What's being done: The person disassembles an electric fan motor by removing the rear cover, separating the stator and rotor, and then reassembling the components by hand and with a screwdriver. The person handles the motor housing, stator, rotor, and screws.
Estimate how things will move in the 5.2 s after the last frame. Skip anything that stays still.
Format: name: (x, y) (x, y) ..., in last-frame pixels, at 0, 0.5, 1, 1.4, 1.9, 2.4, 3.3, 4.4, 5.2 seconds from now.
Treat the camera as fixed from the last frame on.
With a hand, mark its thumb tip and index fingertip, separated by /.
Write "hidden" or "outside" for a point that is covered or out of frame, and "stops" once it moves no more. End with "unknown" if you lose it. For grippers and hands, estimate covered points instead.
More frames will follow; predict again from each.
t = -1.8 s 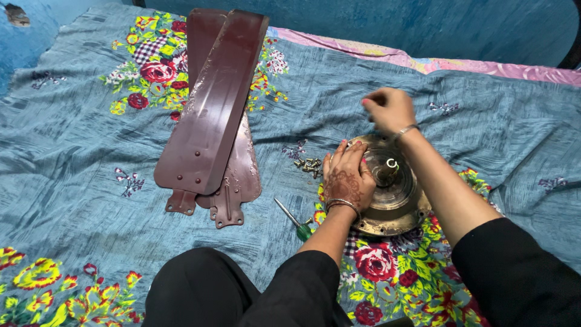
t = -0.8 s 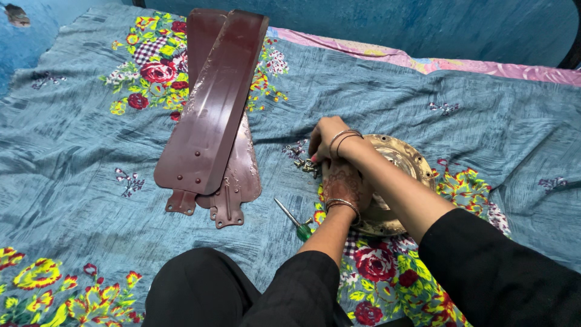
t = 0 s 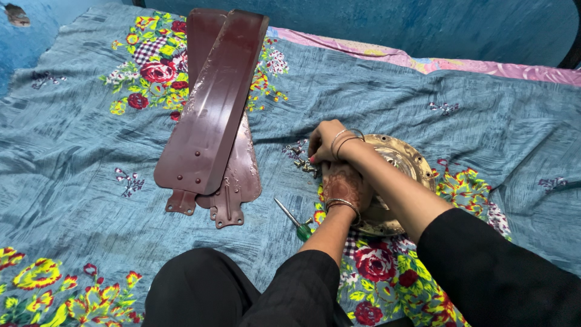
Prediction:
small metal screw: (310, 162) (311, 130) (397, 122) (384, 136) stops
left hand: (370, 171)/(357, 161) (369, 165)/(359, 151) (362, 161)/(364, 144) stops
right hand: (314, 162)/(312, 153) (312, 129)/(310, 126) (395, 126)/(397, 119) (388, 139)/(387, 132) (391, 139)/(387, 129) (406, 138)/(392, 132) (400, 140)/(391, 130) (383, 139)/(388, 132) (382, 137)/(386, 133)

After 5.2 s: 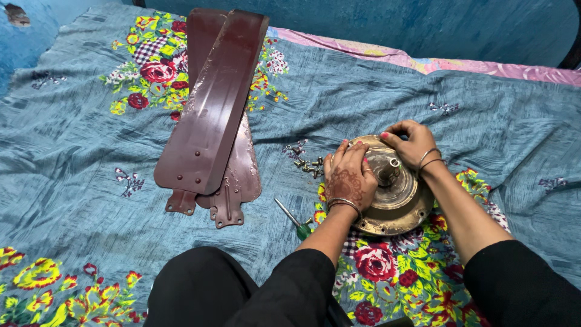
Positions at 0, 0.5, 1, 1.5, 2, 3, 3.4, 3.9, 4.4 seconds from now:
left hand: (365, 163)/(365, 145) (364, 163)/(365, 145) (365, 162)/(366, 145) (306, 156)/(308, 140) (311, 166)/(307, 160) (387, 137)/(384, 131) (388, 130)/(385, 124) (331, 155)/(339, 150) (356, 157)/(354, 145)
right hand: (382, 137)/(387, 133) (384, 140)/(387, 133) (383, 141)/(387, 132) (390, 133)/(389, 126) (372, 145)/(369, 143) (400, 135)/(399, 129) (401, 133)/(403, 127) (392, 135)/(392, 128) (390, 137)/(390, 130)

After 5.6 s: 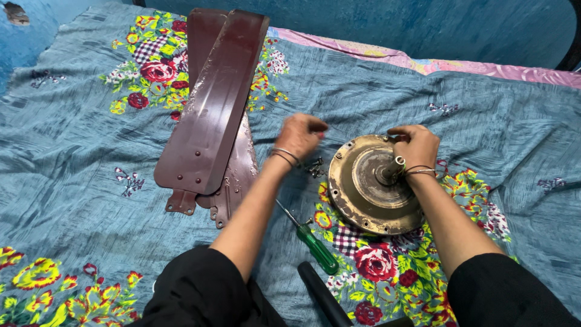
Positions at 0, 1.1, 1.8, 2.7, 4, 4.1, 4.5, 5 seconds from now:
green-handled screwdriver: (306, 235) (306, 235) (306, 235) (304, 234) (425, 122) (425, 121) (423, 118) (419, 115)
left hand: (323, 134)/(329, 126) (349, 135)/(347, 126) (322, 171)/(323, 164) (301, 185)/(310, 188) (378, 181)/(375, 136) (373, 181)/(365, 121) (355, 182)/(347, 114) (351, 185)/(346, 114)
right hand: (401, 141)/(392, 131) (358, 124)/(349, 119) (336, 167)/(329, 159) (306, 247)/(319, 221) (427, 117)/(445, 102) (426, 118)/(444, 103) (422, 113)/(440, 101) (413, 99)/(435, 103)

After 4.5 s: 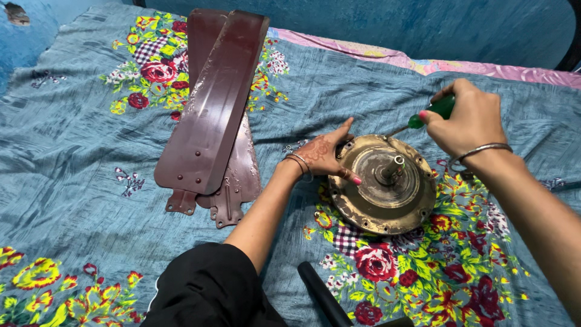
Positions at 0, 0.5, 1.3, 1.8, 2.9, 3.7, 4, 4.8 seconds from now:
green-handled screwdriver: (423, 117) (420, 114) (416, 114) (416, 113) (401, 108) (396, 106) (406, 107) (409, 106)
left hand: (355, 182)/(347, 114) (351, 185)/(346, 113) (353, 187)/(358, 142) stops
right hand: (422, 113)/(440, 100) (413, 98)/(436, 102) (405, 96)/(431, 105) (407, 91)/(435, 97) (395, 79)/(426, 75) (397, 65)/(404, 64) (406, 76)/(432, 83) (406, 85)/(422, 74)

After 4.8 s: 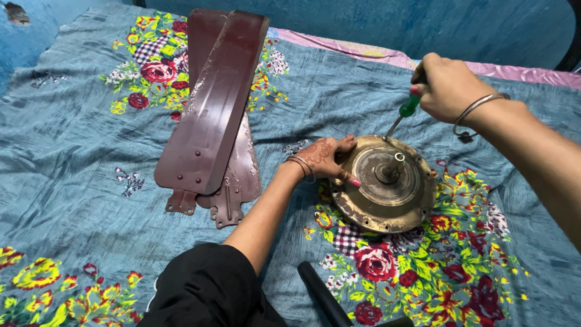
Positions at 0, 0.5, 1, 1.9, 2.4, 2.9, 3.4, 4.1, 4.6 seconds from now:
green-handled screwdriver: (409, 106) (403, 101) (404, 105) (456, 124) (452, 175) (447, 178) (443, 178) stops
small metal screw: hidden hidden hidden hidden hidden (324, 155) (334, 151) (341, 155) (342, 154)
left hand: (353, 185)/(354, 142) (352, 184)/(354, 143) (338, 159)/(346, 133) (319, 142)/(327, 134) (313, 150)/(320, 142) (326, 158)/(326, 149) (333, 153)/(334, 146) (345, 158)/(338, 152) (347, 158)/(335, 147)
right hand: (406, 85)/(422, 74) (403, 67)/(425, 58) (408, 87)/(411, 61) (484, 109)/(486, 119) (476, 192)/(476, 189) (470, 196)/(460, 190) (470, 194)/(452, 185) stops

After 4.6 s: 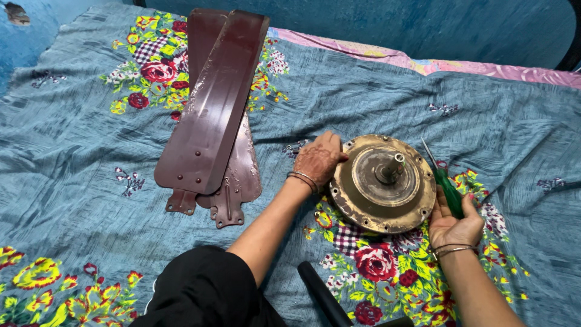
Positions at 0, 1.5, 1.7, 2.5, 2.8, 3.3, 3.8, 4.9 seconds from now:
green-handled screwdriver: (441, 178) (441, 179) (441, 179) (462, 143) (452, 119) (429, 134) (368, 180) (347, 171)
small metal screw: (342, 154) (337, 159) (341, 187) (336, 187) (335, 191) stops
left hand: (348, 158)/(335, 147) (336, 158)/(332, 157) (342, 183)/(339, 184) (332, 180)/(335, 181) (331, 184)/(336, 185) (336, 189)/(334, 189) (328, 189)/(316, 187) (328, 182)/(326, 183)
right hand: (471, 194)/(452, 187) (470, 195)/(454, 190) (469, 194)/(454, 189) (488, 160)/(481, 159) (489, 137)/(481, 134) (471, 143)/(458, 137) (376, 175)/(378, 163) (340, 157)/(359, 150)

